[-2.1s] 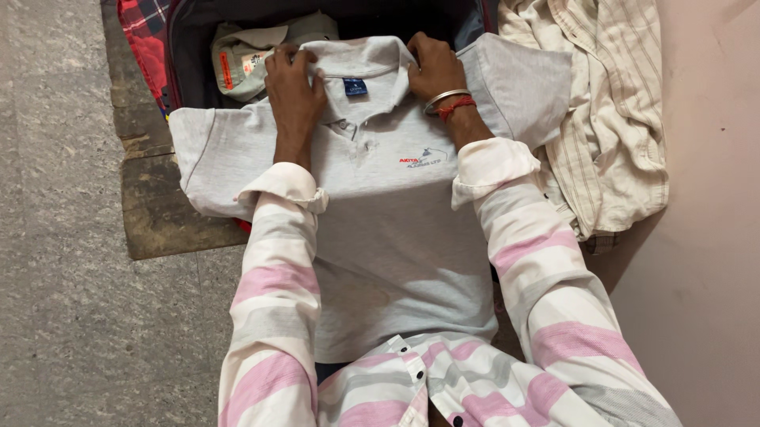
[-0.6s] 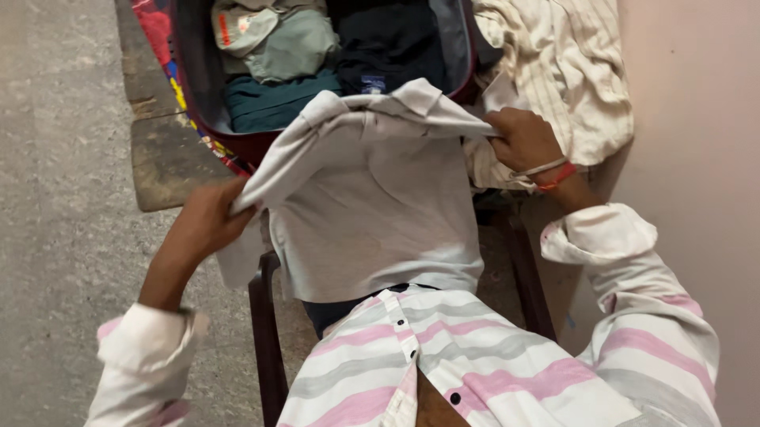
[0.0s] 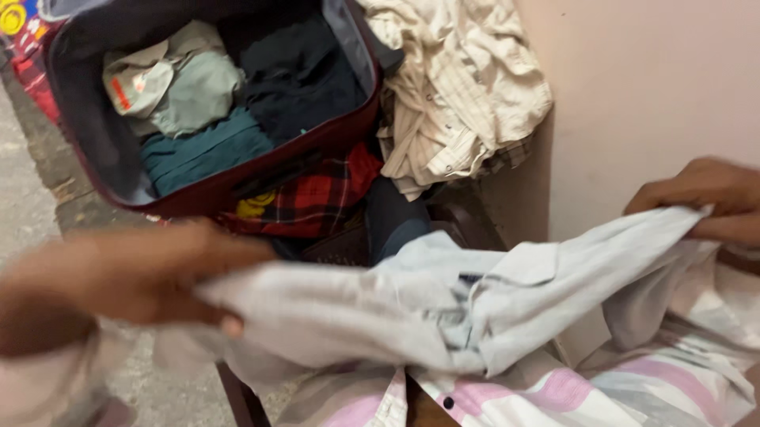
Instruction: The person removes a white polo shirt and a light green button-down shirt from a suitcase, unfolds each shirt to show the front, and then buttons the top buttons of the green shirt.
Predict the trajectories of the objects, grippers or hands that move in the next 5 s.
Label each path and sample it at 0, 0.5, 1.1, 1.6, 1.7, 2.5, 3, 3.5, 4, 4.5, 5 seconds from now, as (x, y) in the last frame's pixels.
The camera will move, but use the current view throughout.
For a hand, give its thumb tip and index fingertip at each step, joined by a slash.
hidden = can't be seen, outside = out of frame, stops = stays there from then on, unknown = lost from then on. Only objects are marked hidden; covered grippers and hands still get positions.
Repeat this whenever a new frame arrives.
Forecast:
white polo shirt: (457, 302) (426, 57) (418, 22) outside outside outside outside outside outside (462, 1) (461, 19)
left hand: (242, 337)/(280, 302) outside (346, 70)/(352, 52) (463, 167)/(481, 153) (439, 103)/(454, 87) outside outside outside (414, 3)/outside (424, 75)/(419, 39) (397, 216)/(388, 186)
right hand: (675, 240)/(628, 233) outside (461, 96)/(455, 54) (456, 2)/outside (435, 28)/outside (426, 40)/outside (427, 40)/outside (425, 43)/outside (427, 38)/(423, 4) (426, 46)/(422, 18) (429, 56)/(421, 29)

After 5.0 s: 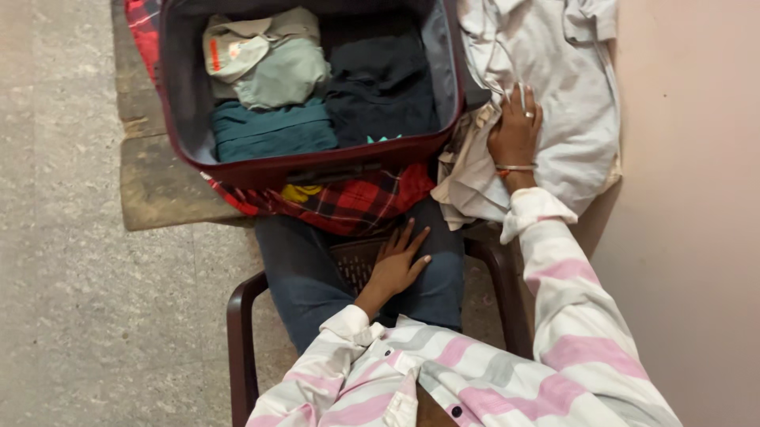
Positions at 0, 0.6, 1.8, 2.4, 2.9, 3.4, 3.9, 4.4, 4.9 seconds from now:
light green button-down shirt: (266, 57) (266, 57) (257, 56) (258, 42) (264, 49) (281, 74) (344, 189) (349, 179) (352, 183)
left hand: (428, 260)/(426, 229) (396, 296)/(399, 277) (246, 72)/(179, 74) (243, 46)/(205, 39) (249, 56)/(208, 43) (191, 68)/(190, 55) (303, 169)/(273, 135) (302, 163)/(286, 137) (313, 175)/(298, 150)
right hand: (504, 118)/(504, 91) (458, 189)/(475, 153) (405, 216)/(410, 182) (407, 218)/(410, 182) (408, 216)/(412, 182) (404, 215)/(406, 194) (430, 219)/(385, 215) (417, 225)/(364, 228) (424, 214)/(374, 220)

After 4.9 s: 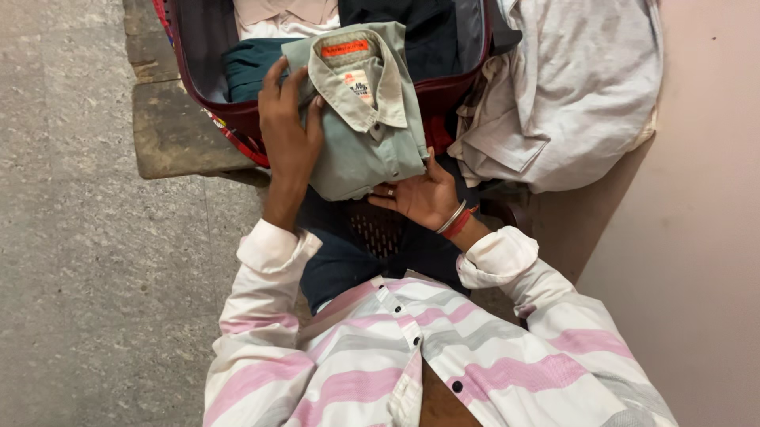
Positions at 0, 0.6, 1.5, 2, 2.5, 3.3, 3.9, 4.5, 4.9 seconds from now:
light green button-down shirt: (359, 114) (369, 140) (375, 171) (378, 183) (382, 184) (373, 136) (372, 124) (377, 121) (377, 95)
left hand: (318, 99)/(303, 68) (349, 233)/(357, 222) (317, 179)/(355, 144) (310, 178)/(362, 146) (325, 179)/(355, 154) (325, 126)/(329, 142) (286, 53)/(285, 50) (311, 45)/(306, 37) outside
right hand: (433, 147)/(380, 154) (436, 160)/(404, 159) (418, 181)/(406, 177) (413, 192)/(403, 193) (414, 177)/(393, 182) (402, 179)/(423, 127) (413, 162)/(433, 118) (401, 142)/(400, 124) (424, 106)/(426, 95)

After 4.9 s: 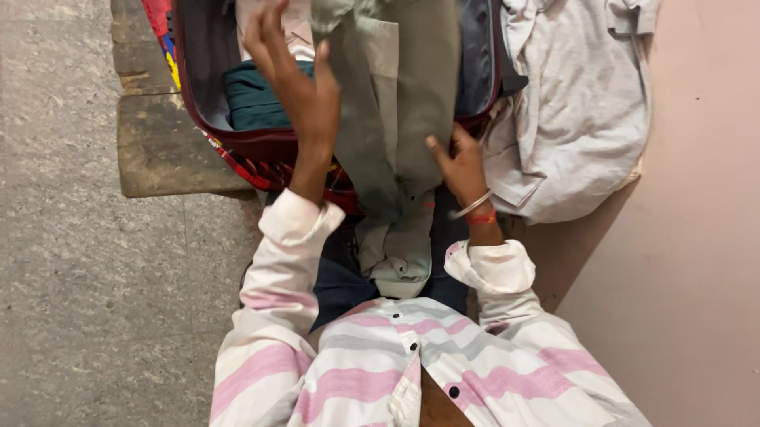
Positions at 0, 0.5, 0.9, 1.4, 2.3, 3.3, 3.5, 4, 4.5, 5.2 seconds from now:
light green button-down shirt: (392, 130) (393, 155) (391, 161) (407, 168) (382, 164) (402, 182) (390, 176) (398, 175) (410, 188) (408, 197)
left hand: (324, 31)/(286, 3) (404, 212)/(375, 185) (367, 199)/(364, 188) (344, 234)/(332, 236) (357, 228)/(336, 219) (316, 247)/(298, 235) (316, 234)/(301, 226) (337, 245)/(326, 239) (334, 281)/(319, 272) (267, 241)/(267, 246)
right hand: (433, 140)/(434, 129) (420, 182)/(420, 173) (421, 185)/(419, 179) (481, 155)/(480, 147) (416, 207)/(430, 183) (497, 177)/(506, 170) (455, 216)/(465, 205) (369, 269)/(372, 247) (446, 223)/(449, 228) (532, 217)/(524, 203)

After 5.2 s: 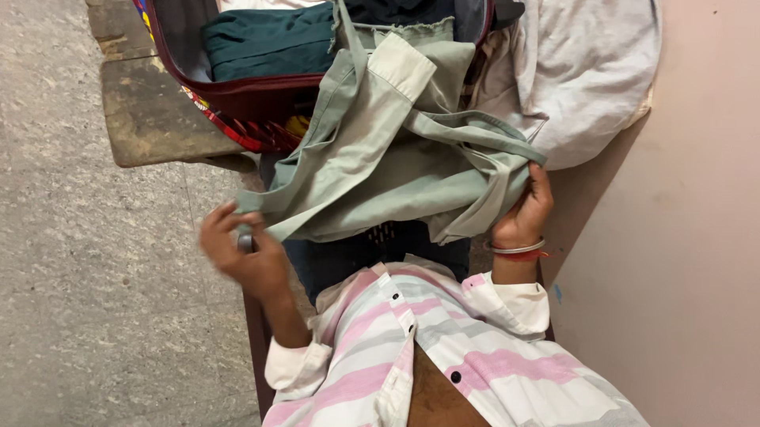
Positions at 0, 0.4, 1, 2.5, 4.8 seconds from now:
light green button-down shirt: (398, 154) (402, 147) (449, 168) (364, 183) (342, 45)
left hand: (252, 213)/(251, 218) (416, 250)/(410, 194) (356, 269)/(380, 232) (328, 204)/(289, 173) (144, 19)/(135, 6)
right hand: (537, 164)/(528, 149) (505, 178)/(484, 158) (612, 156)/(627, 138) (430, 161)/(439, 154) outside

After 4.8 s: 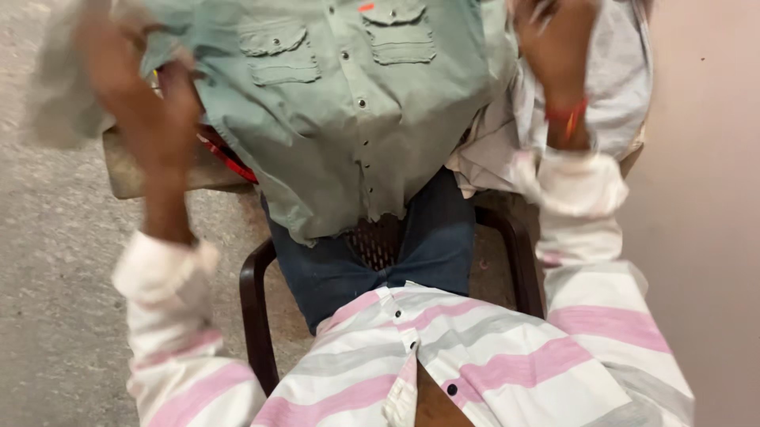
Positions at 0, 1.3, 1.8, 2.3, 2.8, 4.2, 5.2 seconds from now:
light green button-down shirt: (354, 89) (368, 145) (378, 172) (378, 161) (390, 169) (384, 162) (387, 169)
left hand: (177, 64)/(171, 53) (191, 164)/(187, 124) (302, 295)/(303, 270) (360, 271)/(344, 229) (370, 232)/(375, 212) (402, 256)/(398, 254) (393, 242)/(382, 239)
right hand: (509, 16)/outside (526, 104)/(522, 89) (458, 251)/(451, 245) (452, 259)/(462, 242) (467, 235)/(473, 212) (411, 255)/(412, 258) (402, 238)/(412, 248)

